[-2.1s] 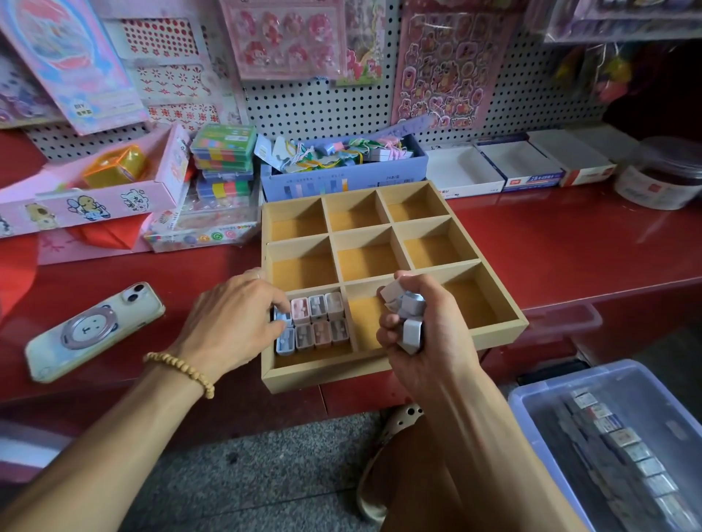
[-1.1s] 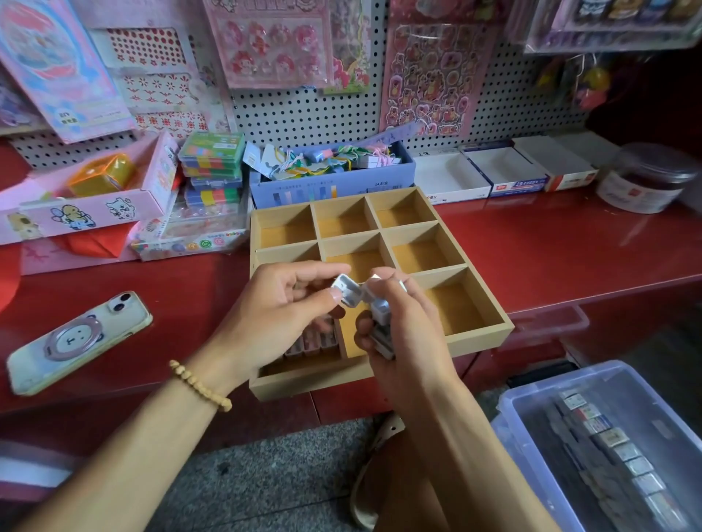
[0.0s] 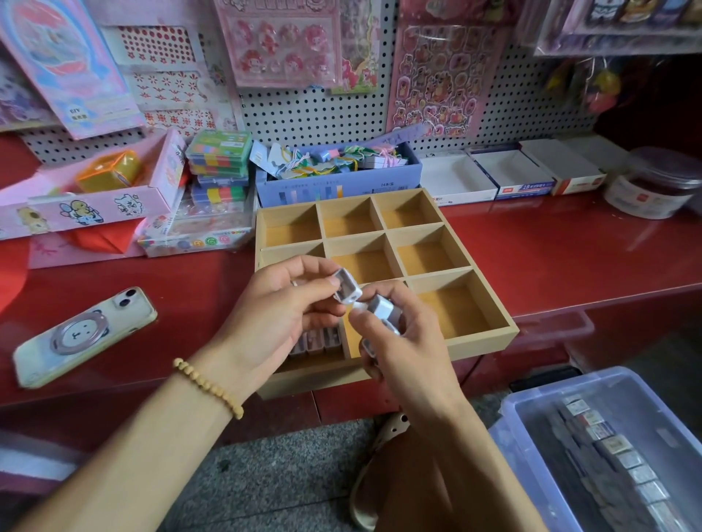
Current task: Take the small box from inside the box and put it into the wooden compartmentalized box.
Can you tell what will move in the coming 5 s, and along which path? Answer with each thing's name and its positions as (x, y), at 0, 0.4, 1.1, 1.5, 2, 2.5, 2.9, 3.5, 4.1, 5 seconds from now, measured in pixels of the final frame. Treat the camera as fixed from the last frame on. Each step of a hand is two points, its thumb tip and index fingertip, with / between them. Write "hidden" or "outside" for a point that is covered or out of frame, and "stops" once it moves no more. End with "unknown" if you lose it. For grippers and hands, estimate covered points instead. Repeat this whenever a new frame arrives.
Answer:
small white box: (346, 285) (363, 296) (324, 333) (328, 331) stops
small white box: hidden hidden hidden hidden (373, 323) (354, 314) (343, 327) (300, 322) (312, 331) (312, 333)
small blue-white box: hidden hidden hidden hidden hidden hidden hidden (392, 308) (381, 318) (335, 321)
handful of small boxes: (380, 318) (385, 320) (412, 326) (402, 332) (406, 350) (391, 351) (375, 339) (395, 336) (390, 344) (371, 337)
left hand: (337, 281)/(345, 274) (368, 296)/(365, 276) (338, 340)/(342, 307) (329, 344)/(334, 314) (374, 349)/(374, 293) (349, 311)/(358, 300) (341, 323)/(355, 304) (305, 339)/(317, 293) (324, 343)/(327, 315) (347, 344)/(358, 307)
right hand: (353, 308)/(354, 308) (356, 305)/(357, 312) (387, 313)/(388, 312) (376, 321)/(377, 315) (378, 333)/(377, 312) (361, 321)/(360, 318) (345, 325)/(355, 316) (368, 314)/(364, 298) (358, 324)/(367, 318) (341, 323)/(343, 317)

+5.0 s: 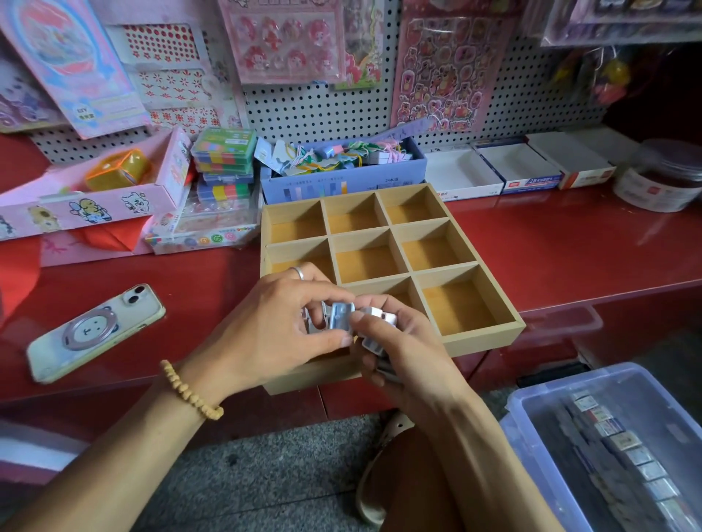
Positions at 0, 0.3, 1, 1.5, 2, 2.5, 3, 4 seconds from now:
small blue-white box: (340, 316) (293, 316) (299, 329) (298, 332) stops
small white box: hidden hidden (364, 326) (335, 326) (279, 328) (280, 333) (280, 337) (281, 346)
small blue-white box: hidden hidden hidden hidden hidden (378, 327) (346, 315) (312, 296)
handful of small boxes: (376, 332) (384, 332) (380, 346) (374, 348) (385, 350) (385, 354) (374, 348) (405, 340)
left hand: (352, 339)/(363, 302) (308, 332)/(311, 301) (321, 342)/(314, 301) (345, 350)/(345, 318) (294, 347)/(293, 316) (297, 346)/(298, 311) (345, 339)/(332, 302) (325, 313)/(322, 286)
right hand: (346, 318)/(348, 312) (361, 309)/(352, 295) (350, 328)/(354, 320) (343, 323)/(342, 319) (361, 301)/(353, 302) (369, 316)/(353, 302) (350, 293)/(348, 308) (389, 307)/(378, 286)

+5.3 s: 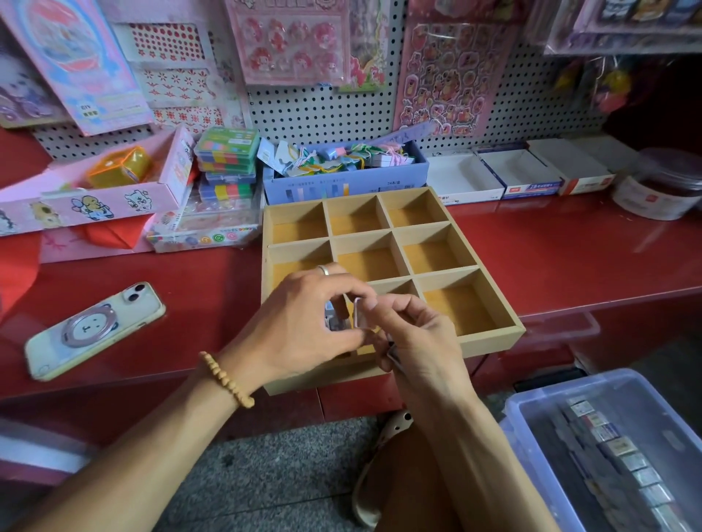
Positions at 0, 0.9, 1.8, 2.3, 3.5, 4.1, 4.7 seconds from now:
small pink-white box: (360, 313) (314, 301) hidden hidden (313, 302) stops
small blue-white box: hidden (399, 326) (359, 304) (354, 304) (296, 305) stops
small white box: hidden hidden hidden hidden (366, 325) (320, 321) (301, 313)
handful of small boxes: (393, 355) (406, 361) (396, 364) (389, 366) hidden hidden hidden
left hand: (365, 331)/(379, 303) (330, 313)/(329, 294) (362, 314)/(369, 298) (368, 328)/(368, 297) (326, 308)/(321, 276) (331, 339)/(343, 308) (319, 332)/(319, 300)
right hand: (364, 299)/(370, 310) (403, 303)/(380, 318) (374, 304)/(365, 315) (365, 293)/(357, 324) (361, 319)/(363, 315) (328, 315)/(330, 323) (314, 312)/(306, 329)

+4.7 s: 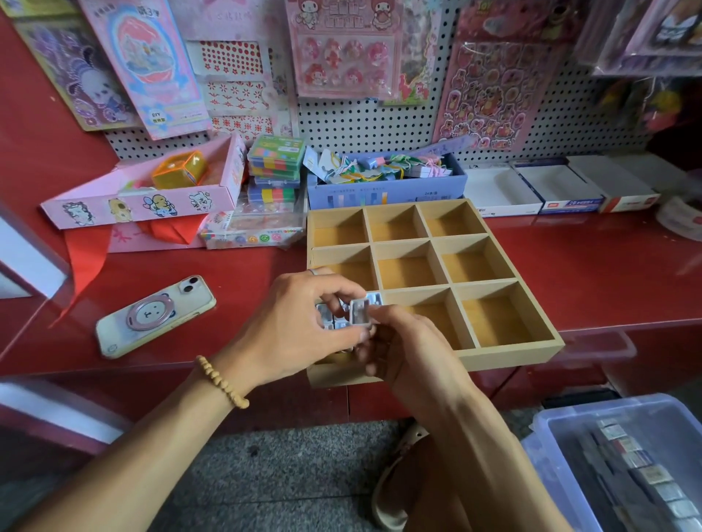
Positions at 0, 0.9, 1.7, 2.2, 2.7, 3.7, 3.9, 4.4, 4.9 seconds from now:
small white box: (360, 312) (324, 307) stops
handful of small boxes: hidden hidden hidden (560, 462) (560, 462) (547, 474) (548, 482) (557, 477) (567, 471)
left hand: (368, 331)/(369, 302) (338, 316)/(334, 285) (618, 449)/(619, 430) outside (610, 481)/(592, 472) (604, 476)/(595, 468) stops
right hand: (363, 313)/(356, 327) (441, 312)/(426, 317) (685, 398)/(675, 401) outside (548, 487)/(559, 469) (532, 498)/(529, 475) (528, 502)/(526, 465) (536, 490)/(541, 461) (553, 470)/(551, 457)

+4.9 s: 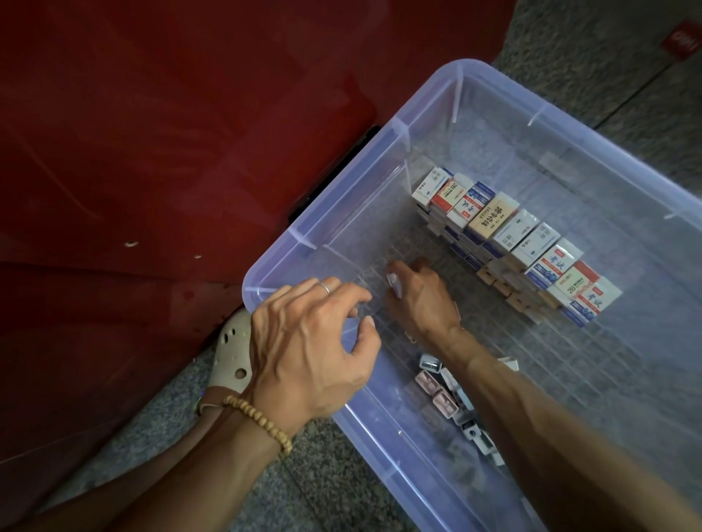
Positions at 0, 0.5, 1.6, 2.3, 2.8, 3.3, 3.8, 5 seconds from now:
handful of small boxes: (395, 285) (433, 324) hidden hidden hidden hidden hidden hidden
left hand: (371, 317)/(370, 301) (393, 319)/(384, 270) unknown
right hand: (391, 286)/(388, 267) (398, 304)/(396, 285) unknown

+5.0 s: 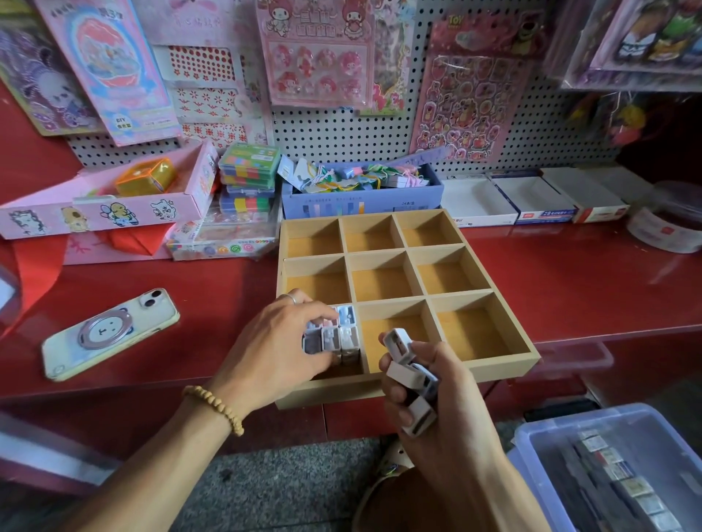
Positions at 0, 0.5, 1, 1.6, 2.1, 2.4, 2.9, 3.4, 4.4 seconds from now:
small white box: (398, 344) (356, 326) (356, 341) (305, 345) (314, 347) hidden hidden hidden (311, 342)
small white box: (405, 375) (389, 375) (386, 365) (382, 355) (379, 353) (363, 337) (343, 330) (331, 326) (292, 347)
handful of small boxes: (419, 395) (402, 404) (395, 371) (404, 395) (414, 382) (395, 369) (390, 368) (375, 403) (378, 375)
left hand: (336, 351)/(343, 318) (362, 337)/(352, 331) (355, 355)/(365, 330) (314, 355)/(321, 327) (319, 332)/(326, 329) (359, 331)/(351, 328) (338, 324)/(345, 322) (331, 349)/(341, 317) (298, 364)/(295, 340)
right hand: (400, 347)/(376, 342) (371, 336)/(359, 344) (360, 326)/(361, 335) (370, 358)/(358, 332) (371, 362)/(364, 327) (350, 348)/(350, 309) (347, 343)/(333, 336) (357, 328)/(338, 363) (368, 341)/(354, 349)

